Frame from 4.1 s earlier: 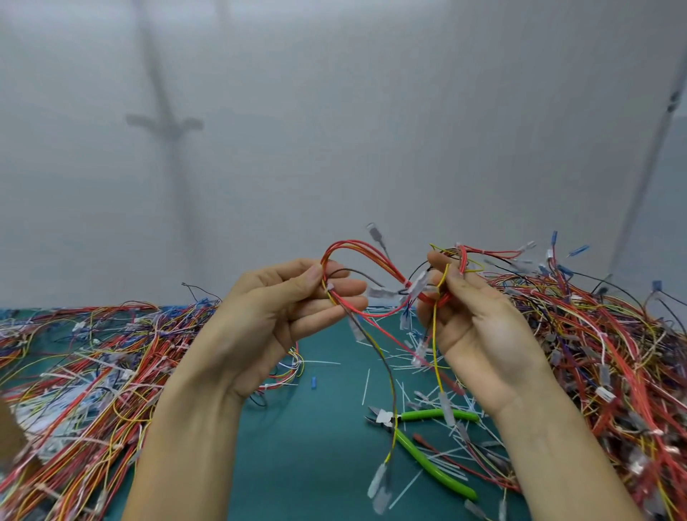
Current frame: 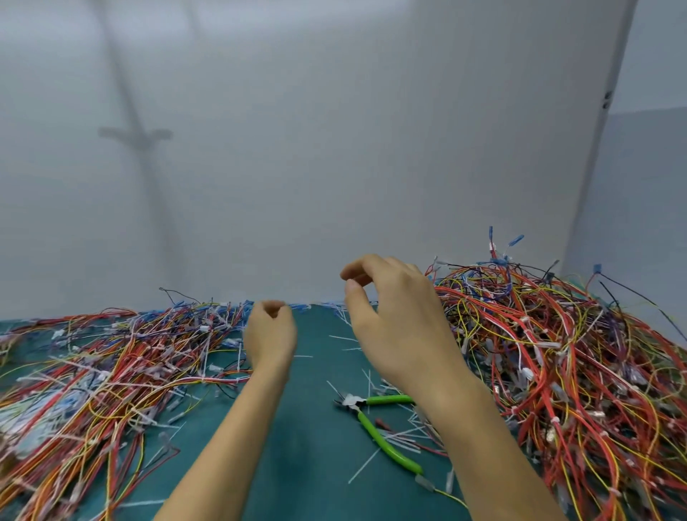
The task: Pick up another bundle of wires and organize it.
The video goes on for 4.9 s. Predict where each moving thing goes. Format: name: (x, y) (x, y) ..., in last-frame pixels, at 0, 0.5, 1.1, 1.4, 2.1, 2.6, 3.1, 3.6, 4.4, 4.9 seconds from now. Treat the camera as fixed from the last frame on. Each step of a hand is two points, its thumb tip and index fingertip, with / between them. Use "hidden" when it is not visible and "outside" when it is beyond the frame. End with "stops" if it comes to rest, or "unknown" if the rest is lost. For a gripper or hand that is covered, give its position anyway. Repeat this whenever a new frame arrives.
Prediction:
multicolored wire bundle with blue connectors: hidden (253, 359) (354, 309) (364, 320) (356, 306) (362, 308) (386, 309) (391, 307) (313, 318) (301, 292)
left hand: (285, 307)/(289, 304) (258, 365)/(246, 362) (373, 314)/(373, 292) (358, 311)/(360, 324) (341, 242)/(355, 242) (353, 252)/(353, 238) (336, 273)/(343, 257) (325, 260)/(331, 250) (314, 255)/(298, 248) (248, 237)/(239, 229)
right hand: (351, 276)/(340, 275) (337, 290)/(331, 292) (376, 270)/(356, 292) (406, 254)/(383, 267) (370, 262)/(346, 272) (370, 257)/(353, 255) (411, 240)/(390, 240) (412, 243)/(394, 240) (350, 265)/(351, 245) (312, 378)/(315, 367)

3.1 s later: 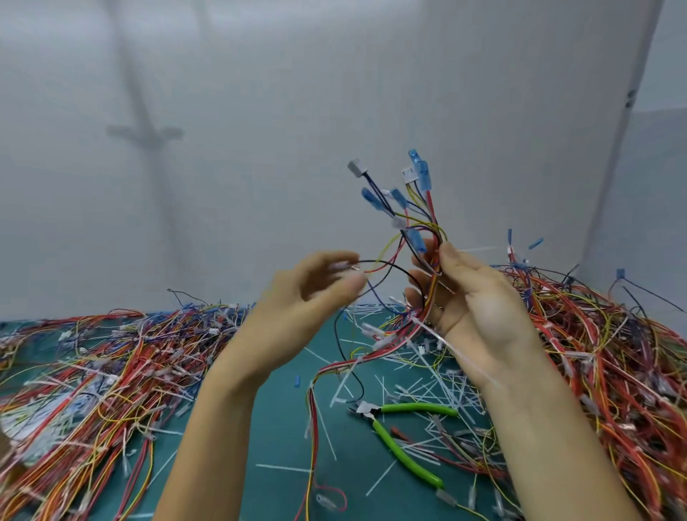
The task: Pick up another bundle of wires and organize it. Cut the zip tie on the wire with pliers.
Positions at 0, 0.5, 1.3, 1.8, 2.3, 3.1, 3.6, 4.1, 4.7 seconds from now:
multicolored wire bundle with blue connectors: (410, 317) (414, 314) (332, 325) (318, 298) (317, 275) (332, 248) (333, 257) (255, 351) (294, 352)
green-handled cutting pliers: (399, 426) (399, 426) (399, 426) (399, 426) (399, 426) (399, 426) (399, 426) (399, 426) (380, 401)
left hand: (359, 278)/(363, 261) (346, 265)/(352, 255) (334, 259)/(317, 252) (265, 240)/(256, 232) (224, 254)/(218, 250) (245, 271)/(242, 266) (235, 263)/(238, 257) (253, 240)/(274, 234) (316, 273)/(322, 262)
right hand: (437, 245)/(415, 244) (437, 247)/(418, 244) (372, 270)/(371, 248) (330, 387)/(331, 374) (384, 285)/(361, 286) (437, 254)/(417, 232) (427, 269)/(415, 250) (400, 366)/(378, 360) (393, 370)/(385, 359)

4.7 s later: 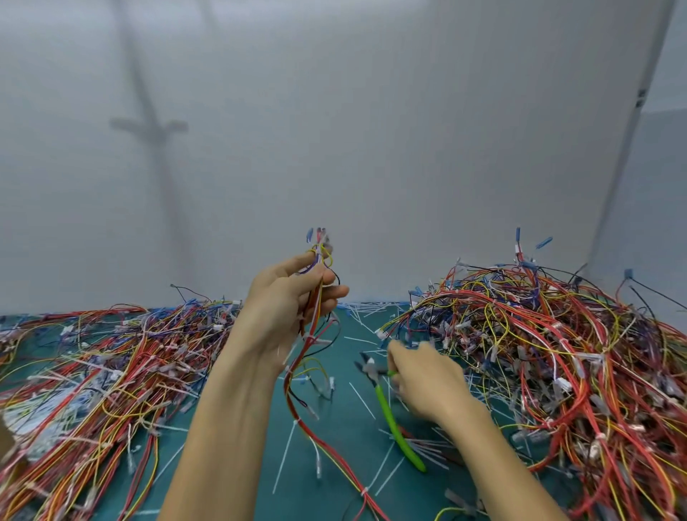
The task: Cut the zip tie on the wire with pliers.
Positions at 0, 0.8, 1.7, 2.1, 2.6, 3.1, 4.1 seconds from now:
multicolored wire bundle with blue connectors: (304, 349) (335, 322) (335, 323) (350, 316) (354, 316) (352, 319) (358, 311)
green-handled cutting pliers: (389, 400) (399, 286) (390, 309) (371, 293) (377, 306) (375, 309) (400, 280)
left hand: (326, 270)/(332, 258) (344, 260)/(355, 255) (331, 253)/(338, 254) (343, 254)/(358, 255) (349, 254)/(364, 255) (348, 256)/(363, 256) (340, 265)/(376, 250)
right hand: (400, 368)/(392, 357) (374, 283)/(390, 293) (373, 284)/(377, 328) (379, 268)/(372, 325) (378, 267)/(367, 326) (376, 270)/(366, 336) (359, 281)/(366, 285)

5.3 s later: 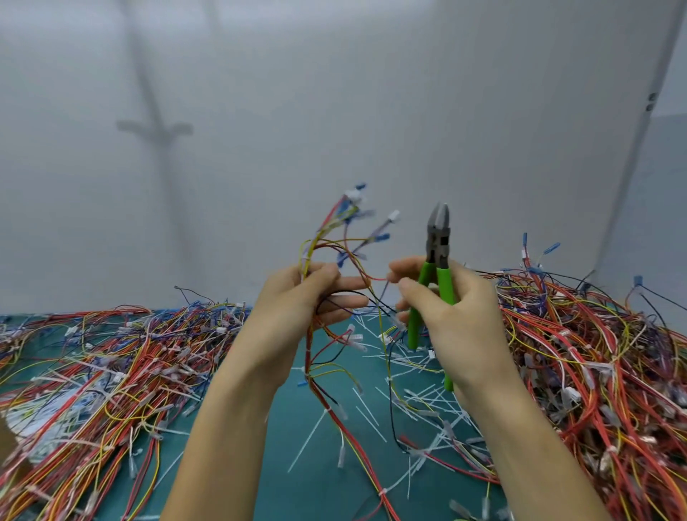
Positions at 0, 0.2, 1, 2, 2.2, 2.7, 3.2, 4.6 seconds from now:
multicolored wire bundle with blue connectors: (310, 322) (298, 316) (312, 321) (382, 312) (386, 313) (358, 308) stops
green-handled cutting pliers: (436, 277) (441, 282) (449, 281) (422, 281) (427, 283) (442, 282) (370, 284) (371, 281)
left hand: (334, 263)/(345, 274) (317, 261)/(327, 258) (329, 263)/(323, 279) (380, 304)/(382, 292) (383, 320)/(380, 301) (348, 276)/(351, 276) (351, 270)/(349, 263) (360, 271)/(359, 265)
right hand: (402, 279)/(393, 269) (402, 286)/(399, 276) (407, 269)/(409, 272) (381, 281)/(377, 282) (384, 277)/(385, 280) (416, 248)/(399, 287) (384, 284)/(376, 346) (378, 281)/(379, 350)

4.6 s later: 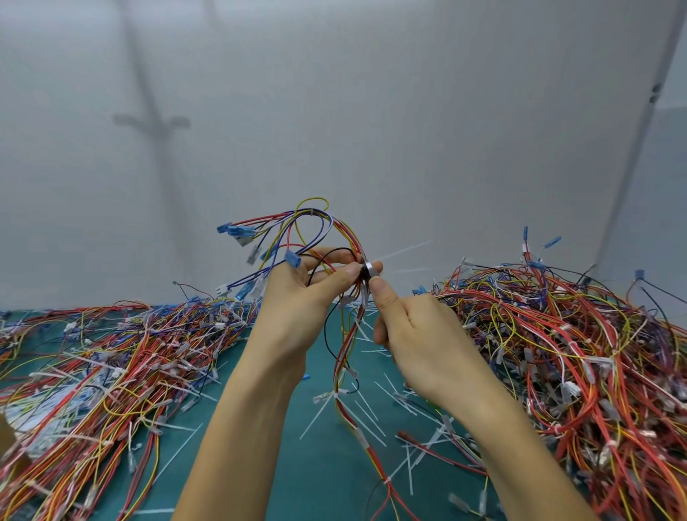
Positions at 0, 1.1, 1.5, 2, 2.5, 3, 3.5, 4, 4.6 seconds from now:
multicolored wire bundle with blue connectors: (360, 301) (362, 300) (366, 301) (353, 293) stops
green-handled cutting pliers: (369, 275) (431, 282) (432, 278) (401, 290) (370, 265) (371, 263) (368, 268) stops
left hand: (358, 265)/(357, 259) (375, 271)/(363, 265) (372, 280)/(366, 268) (362, 261)/(343, 248) (354, 252)/(339, 240) (357, 257)/(344, 244) (359, 260)/(344, 249) stops
right hand: (376, 275)/(377, 345) (382, 263)/(380, 276) (387, 267)/(384, 282) (364, 267)/(367, 309) (378, 272)/(378, 321) (376, 271)/(385, 329) (368, 275)/(389, 335) (369, 274)/(394, 336) (370, 275)/(394, 336)

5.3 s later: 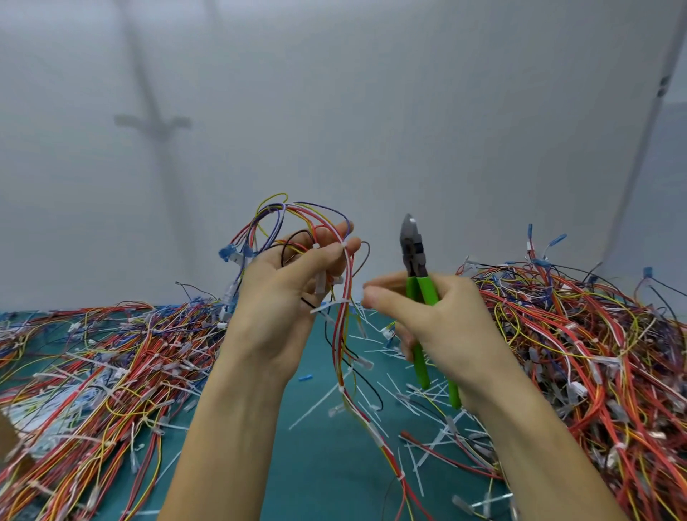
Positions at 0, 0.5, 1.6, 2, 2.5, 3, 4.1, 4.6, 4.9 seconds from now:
multicolored wire bundle with blue connectors: (347, 292) (367, 278) (370, 304) (375, 299) (374, 295) (364, 292) (369, 292) (356, 305) (361, 310)
green-handled cutting pliers: (420, 286) (416, 281) (436, 279) (436, 277) (438, 284) (384, 261) (382, 262) (417, 292) (409, 296)
left hand: (341, 252)/(344, 236) (334, 246)/(331, 244) (378, 263)/(394, 288) (385, 268)/(392, 268) (368, 253)/(380, 250) (359, 246)/(371, 240) (367, 251)/(372, 245) (344, 250)/(345, 232) (350, 264)/(342, 231)
right hand: (359, 291)/(364, 296) (359, 273)/(373, 292) (386, 271)/(386, 288) (391, 262)/(387, 279) (403, 259)/(393, 293) (387, 262)/(369, 306) (383, 261)/(374, 326) (367, 279)/(378, 311) (365, 318)/(377, 325)

